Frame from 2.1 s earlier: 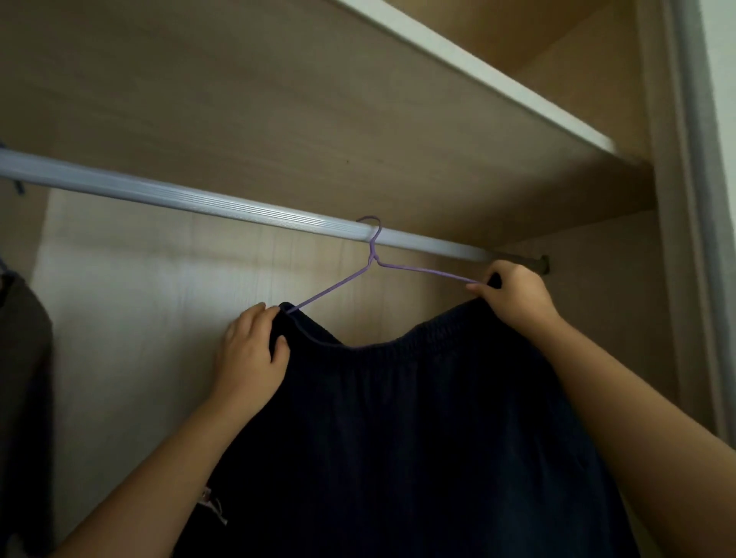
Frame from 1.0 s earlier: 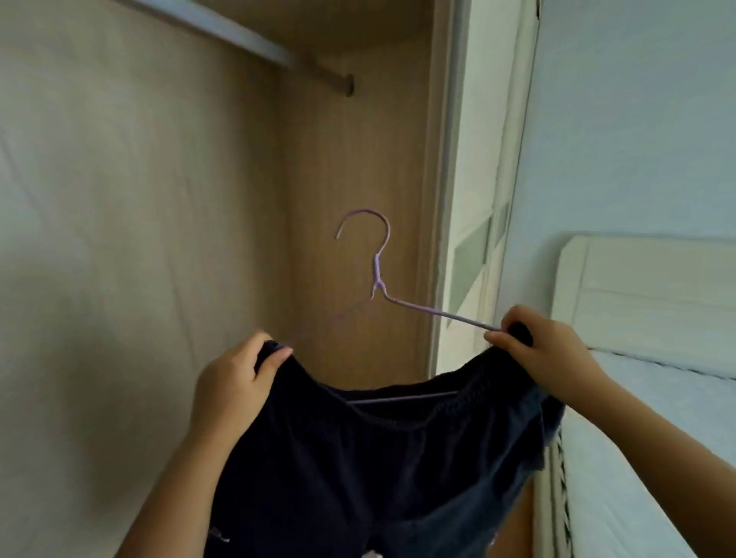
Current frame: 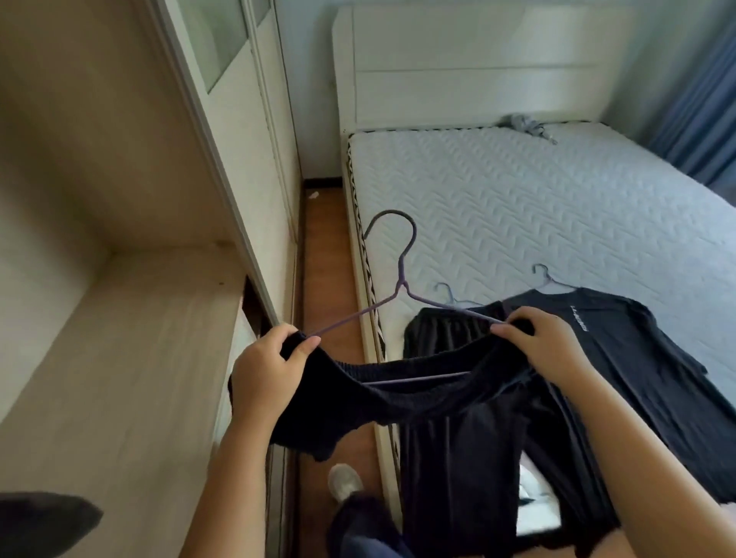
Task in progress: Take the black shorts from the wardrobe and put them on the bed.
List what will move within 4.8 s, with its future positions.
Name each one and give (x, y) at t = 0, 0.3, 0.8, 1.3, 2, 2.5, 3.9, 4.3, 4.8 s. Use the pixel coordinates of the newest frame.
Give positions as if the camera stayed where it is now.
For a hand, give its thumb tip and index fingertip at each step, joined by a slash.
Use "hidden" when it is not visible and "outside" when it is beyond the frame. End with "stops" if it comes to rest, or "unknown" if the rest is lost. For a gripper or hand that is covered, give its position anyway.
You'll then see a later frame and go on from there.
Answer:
black shorts with white print on a purple hanger: (385, 406) (448, 525) outside outside outside outside (705, 360) (676, 347) (702, 357)
left hand: (313, 334)/(302, 341) (402, 426)/(386, 432) outside outside outside outside (656, 283)/(645, 290) (628, 281)/(619, 290) (662, 289)/(642, 284)
right hand: (489, 325)/(500, 330) (612, 448)/(624, 456) outside unknown

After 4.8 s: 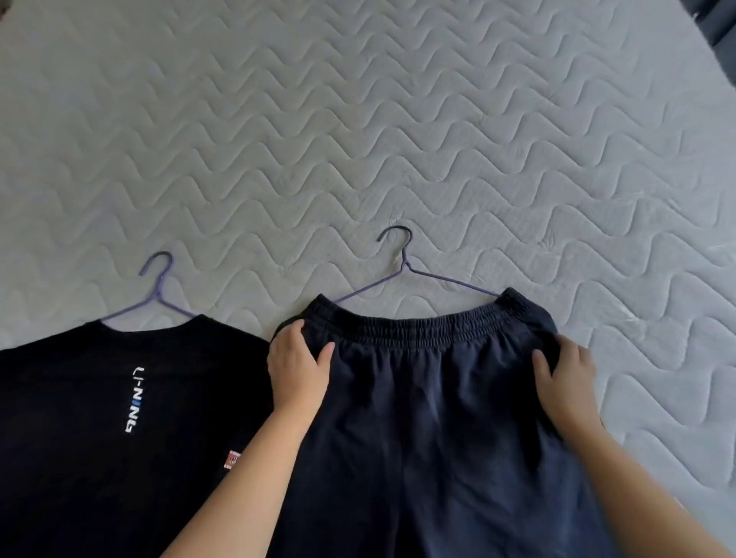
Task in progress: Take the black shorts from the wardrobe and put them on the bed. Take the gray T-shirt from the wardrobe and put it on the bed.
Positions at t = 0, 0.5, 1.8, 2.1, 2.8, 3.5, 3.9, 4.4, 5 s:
black shorts with white print on a purple hanger: (425, 454) (378, 486) stops
left hand: (328, 345)/(300, 326) outside unknown
right hand: (536, 356)/(554, 339) outside outside outside outside outside unknown

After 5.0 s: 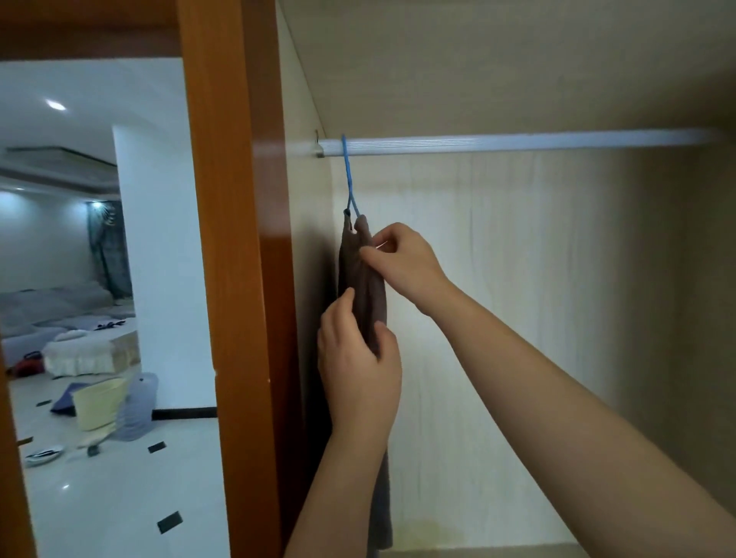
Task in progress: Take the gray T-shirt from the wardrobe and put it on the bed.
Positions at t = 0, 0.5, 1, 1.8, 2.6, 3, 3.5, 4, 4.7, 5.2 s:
gray T-shirt on a blue hanger: (366, 305) (405, 371) (422, 329) outside outside hidden hidden hidden hidden hidden
left hand: (380, 318)/(351, 279) (358, 322)/(342, 284) (394, 332)/(394, 301) (460, 388)/(451, 382) outside outside unknown
right hand: (361, 247)/(367, 245) (384, 219)/(389, 238) (475, 223)/(476, 234) outside unknown

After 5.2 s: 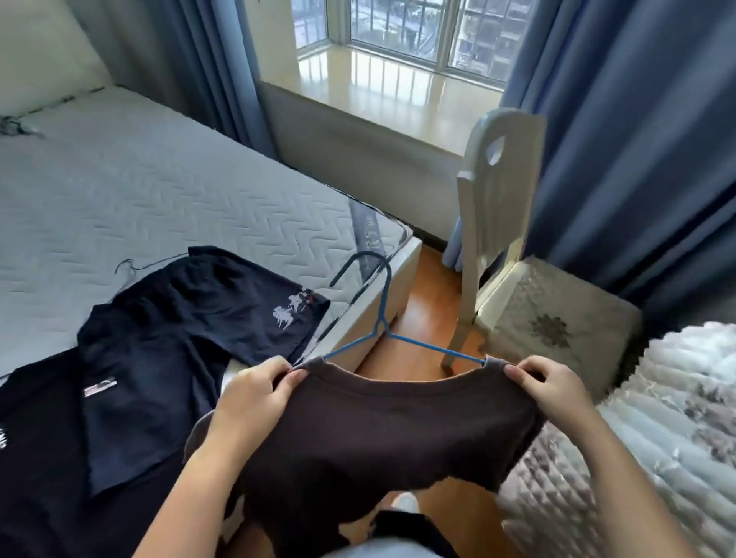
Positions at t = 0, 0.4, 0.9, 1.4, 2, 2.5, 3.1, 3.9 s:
gray T-shirt on a blue hanger: (374, 443) (370, 267) (341, 190) (343, 168) (292, 202) (276, 211) (290, 209) (315, 217)
left hand: (300, 368)/(294, 378) (292, 266)/(293, 272) (292, 191)/(293, 202) (273, 187)/(277, 197) (221, 206)/(224, 213) (215, 229)/(216, 238) (227, 228)/(214, 232) (274, 302)/(280, 298)
right hand: (502, 369)/(510, 383) (432, 229)/(439, 233) (393, 145)/(400, 149) (354, 137)/(359, 140) (303, 165)/(302, 170) (286, 178)/(288, 181) (305, 186)/(306, 186) (369, 223)/(366, 225)

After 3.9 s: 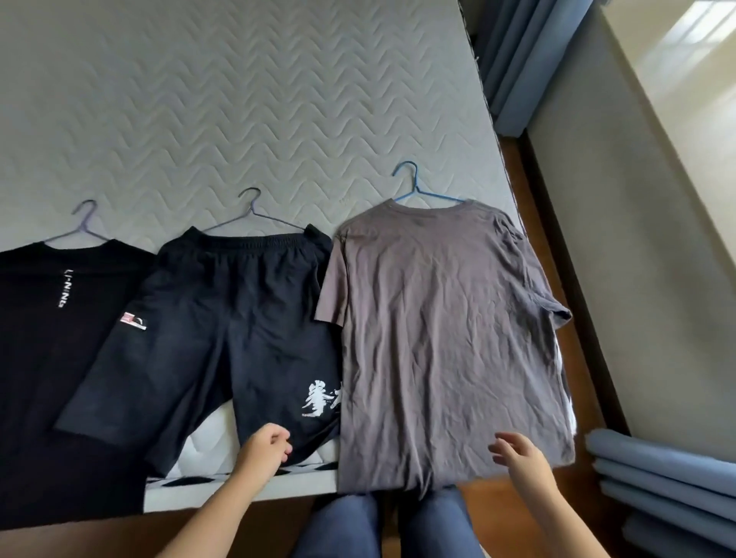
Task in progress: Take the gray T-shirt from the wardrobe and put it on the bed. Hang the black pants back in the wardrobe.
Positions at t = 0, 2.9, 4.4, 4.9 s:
left hand: (280, 438)/(291, 438) outside outside outside
right hand: (498, 445)/(493, 441) outside outside outside

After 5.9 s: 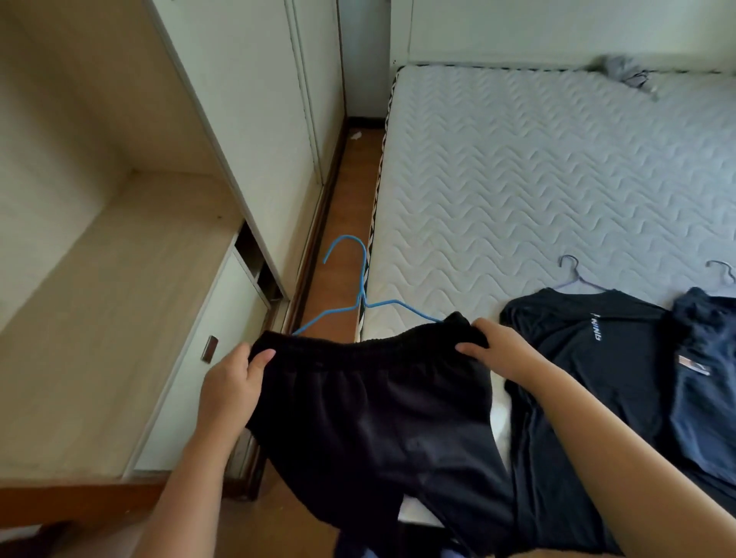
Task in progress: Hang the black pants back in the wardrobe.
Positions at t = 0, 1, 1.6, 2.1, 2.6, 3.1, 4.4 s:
black pants on a blue hanger: (385, 431) (298, 525) (271, 418) (238, 424) (110, 450) (70, 323) outside
right hand: (454, 344)/(467, 337) (496, 132)/(497, 139) outside unknown

